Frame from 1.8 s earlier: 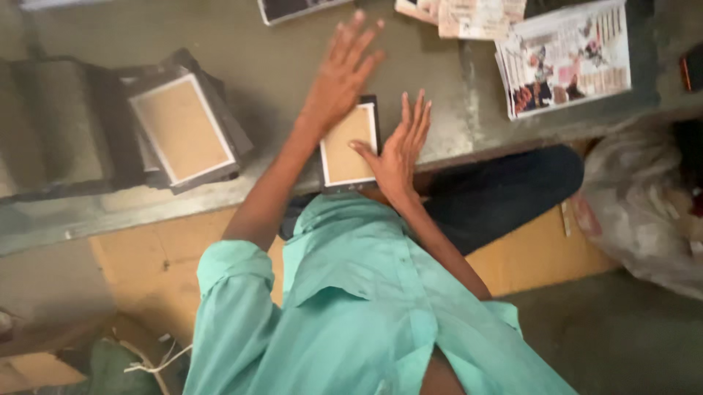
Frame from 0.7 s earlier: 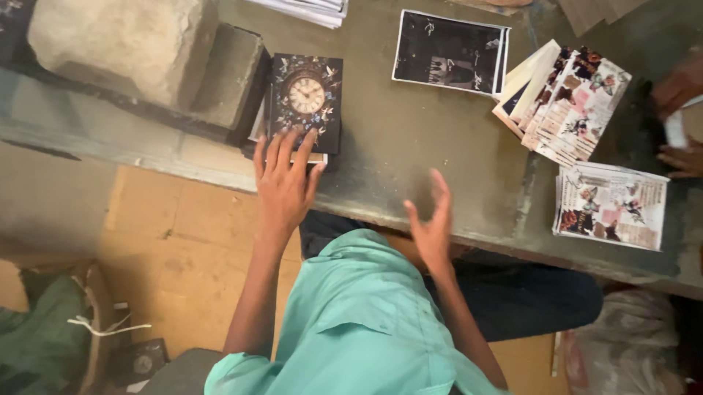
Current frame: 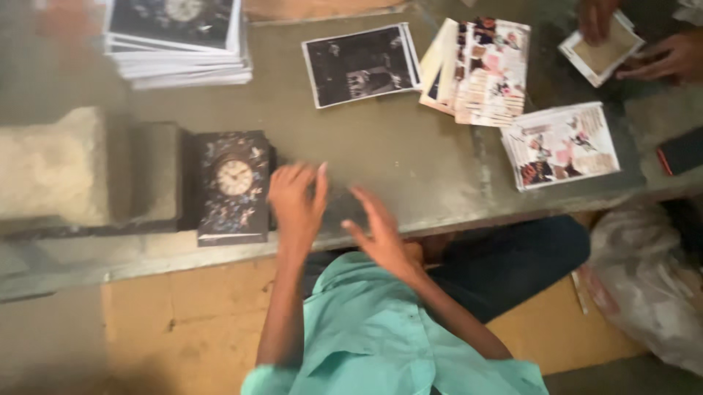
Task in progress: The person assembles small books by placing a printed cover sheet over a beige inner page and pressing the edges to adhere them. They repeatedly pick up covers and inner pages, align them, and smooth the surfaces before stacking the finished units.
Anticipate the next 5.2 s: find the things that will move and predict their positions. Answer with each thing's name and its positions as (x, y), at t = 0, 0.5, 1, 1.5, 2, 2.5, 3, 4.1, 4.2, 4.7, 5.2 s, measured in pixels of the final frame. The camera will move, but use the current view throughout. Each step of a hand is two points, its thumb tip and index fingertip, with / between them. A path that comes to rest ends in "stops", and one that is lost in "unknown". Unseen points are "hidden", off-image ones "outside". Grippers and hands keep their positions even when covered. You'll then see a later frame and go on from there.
beige board with clock-print cover sheet: hidden hidden hidden hidden hidden hidden (374, 127) (353, 190) (359, 197) (384, 206) (380, 205)
small bunch of clock-print cover sheets: (361, 65) (345, 59) (350, 34) (402, 121) (388, 128) (386, 125) (399, 131) (356, 30) stops
left hand: (323, 172)/(316, 180) (393, 79)/(392, 76) (377, 35)/(372, 37) (408, 164)/(404, 149) (403, 169)/(394, 139) (398, 169)/(387, 141) (402, 165)/(389, 138) (287, 209)/(279, 185) (299, 212)/(302, 194) (341, 203)/(338, 171) (363, 198)/(376, 181)
right hand: (345, 223)/(354, 189) (437, 199)/(448, 181) (437, 193)/(442, 179) (407, 166)/(422, 138) (412, 164)/(404, 172) (417, 167)/(410, 167) (423, 161)/(413, 173) (424, 146)/(388, 146) (413, 185)/(387, 175) (437, 192)/(428, 178) (410, 188)/(404, 168)

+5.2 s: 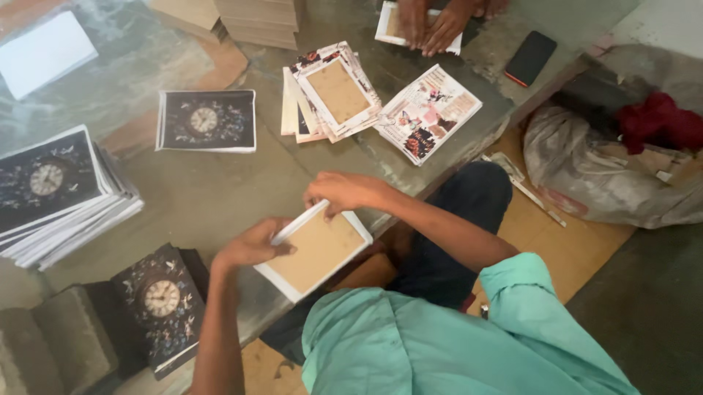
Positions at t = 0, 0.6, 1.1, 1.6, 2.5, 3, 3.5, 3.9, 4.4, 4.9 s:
beige board with clock-print cover sheet: (314, 250) (299, 238) (295, 237) (293, 236) (250, 246) stops
left hand: (294, 253)/(301, 231) (299, 233)/(294, 216) (295, 239)/(294, 219) (292, 249)/(260, 229) (313, 261)/(246, 243) (322, 255)/(252, 247) (315, 260)/(261, 259) (322, 253)/(258, 248) (328, 276)/(266, 238) (334, 284)/(283, 237)
right hand: (330, 222)/(314, 209) (323, 208)/(319, 204) (313, 242)/(289, 216) (322, 231)/(324, 178) (326, 284)/(318, 270) (328, 283)/(318, 266) (320, 277)/(318, 269) (327, 246)/(321, 268) (329, 278)/(324, 290) (330, 280)/(324, 290)

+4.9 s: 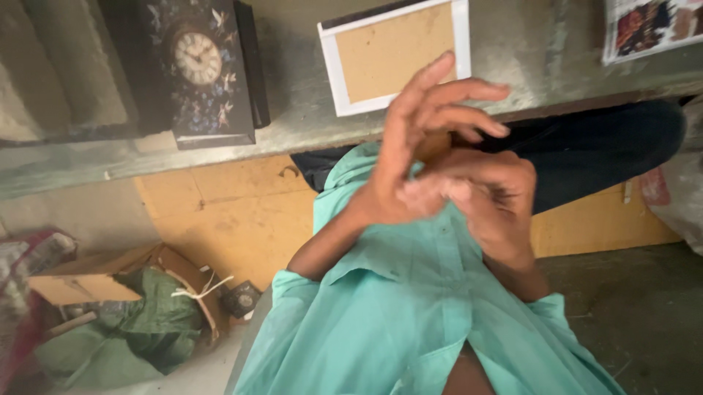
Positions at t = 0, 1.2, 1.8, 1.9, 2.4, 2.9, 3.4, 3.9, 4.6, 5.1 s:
beige board with clock-print cover sheet: (395, 50) (384, 148) (389, 112) (394, 104) (409, 95) (410, 121) (403, 132) (398, 119) (406, 119) (409, 115)
left hand: (460, 195)/(429, 84) (363, 143)/(397, 118) (367, 107)/(374, 78) (371, 113)/(380, 87) (380, 91)/(375, 68) (402, 103)/(408, 85) (372, 60)/(390, 80) (377, 53)/(381, 67) (401, 104)/(407, 66) outside
right hand: (452, 183)/(422, 184) (416, 135)/(420, 109) (429, 93)/(424, 82) (411, 106)/(407, 84) (404, 129)/(440, 62) (445, 87)/(464, 50) (460, 60)/(430, 63) (434, 57)/(429, 51) (421, 91)/(434, 51) (416, 114)/(422, 74)

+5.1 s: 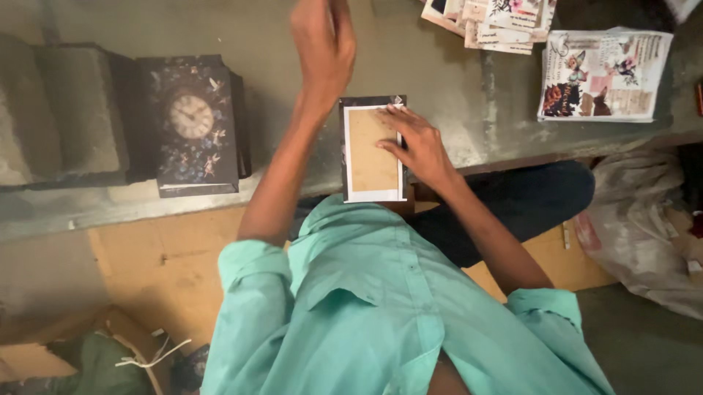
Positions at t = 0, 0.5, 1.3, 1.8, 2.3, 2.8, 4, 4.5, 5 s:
beige board with clock-print cover sheet: (373, 149) (372, 158) (372, 133) (374, 137) (374, 141) (368, 146) (364, 150) (367, 151) (371, 159)
left hand: (348, 16)/(347, 8) (401, 44)/(407, 13) (374, 76)/(361, 82) (347, 109)/(355, 115) (333, 100)/(347, 107) (340, 105)/(342, 101) (346, 124)/(345, 116) (370, 80)/(393, 53) (419, 73)/(441, 48)
right hand: (379, 148)/(382, 114) (372, 150)/(432, 98) (381, 149)/(454, 98) (408, 108)/(397, 105) (411, 95)/(404, 95) (389, 109)/(393, 96) (359, 150)/(363, 113) (360, 146)/(395, 104) (364, 143)/(436, 99)

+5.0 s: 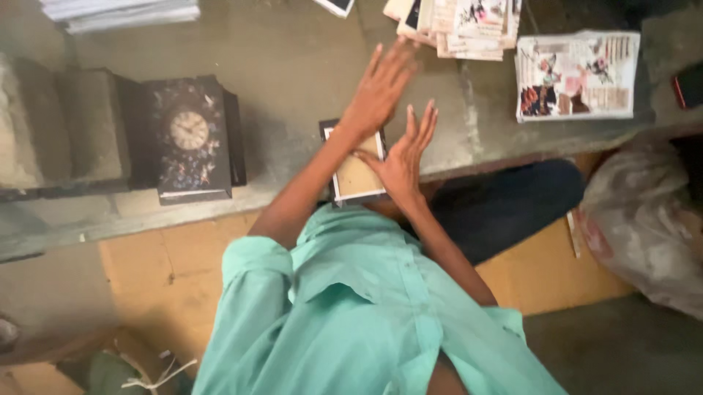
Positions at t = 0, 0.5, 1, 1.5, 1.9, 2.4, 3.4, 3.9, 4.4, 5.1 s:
beige board with clock-print cover sheet: (355, 161) (348, 155) (174, 149) stops
stained beige board with clock-print cover sheet: hidden hidden hidden hidden hidden hidden hidden (323, 112) (315, 90) (271, 111)
small bunch of clock-print cover sheets: (336, 5) (336, 5) (336, 5) outside outside outside (361, 76) (349, 96) (335, 88) (341, 104)
left hand: (400, 79)/(418, 54) (361, 121)/(348, 115) (154, 179)/(125, 183) (294, 17)/outside (321, 15)/outside outside (351, 114)/(356, 109) (301, 105)/(311, 98) (322, 121)/(318, 114) (258, 119)/(261, 118)
right hand: (351, 148)/(414, 101) (351, 181)/(401, 119) (367, 157)/(415, 121) (369, 156)/(400, 125) (371, 151)/(393, 123) (370, 150)/(386, 125) (381, 114)/(384, 102) (381, 111)/(378, 109) (360, 122)/(357, 120) (400, 114)/(400, 110)

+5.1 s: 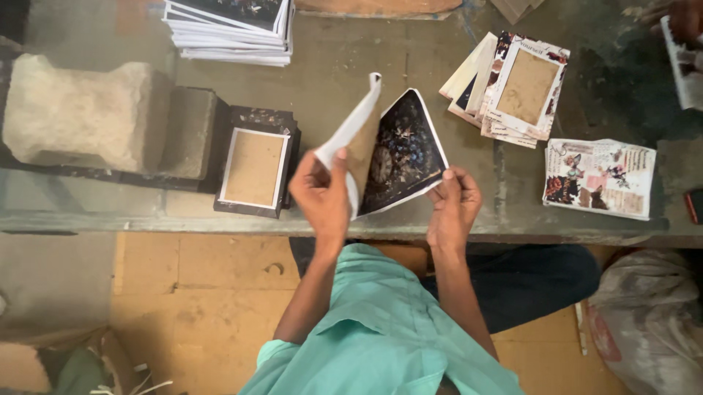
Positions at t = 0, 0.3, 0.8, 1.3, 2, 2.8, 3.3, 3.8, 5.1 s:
stained beige board with clock-print cover sheet: (351, 148) (273, 134) (351, 169) (396, 200) (397, 180) (391, 175) (387, 200) (404, 183) (406, 189)
small bunch of clock-print cover sheets: (402, 154) (420, 143) (382, 59) stops
left hand: (340, 151)/(341, 152) (222, 152)/(219, 139) (292, 164)/(289, 148) (374, 197)/(390, 177) (374, 174)/(387, 157) (390, 153)/(374, 160) (366, 199)/(382, 185) (382, 181)/(397, 158) (394, 151)/(400, 160)
right hand: (449, 172)/(449, 169) (490, 162)/(478, 149) (400, 187)/(392, 159) (428, 195)/(422, 177) (414, 176)/(414, 165) (393, 196)/(456, 162) (424, 203)/(427, 180) (433, 185)/(423, 167) (443, 170)/(437, 163)

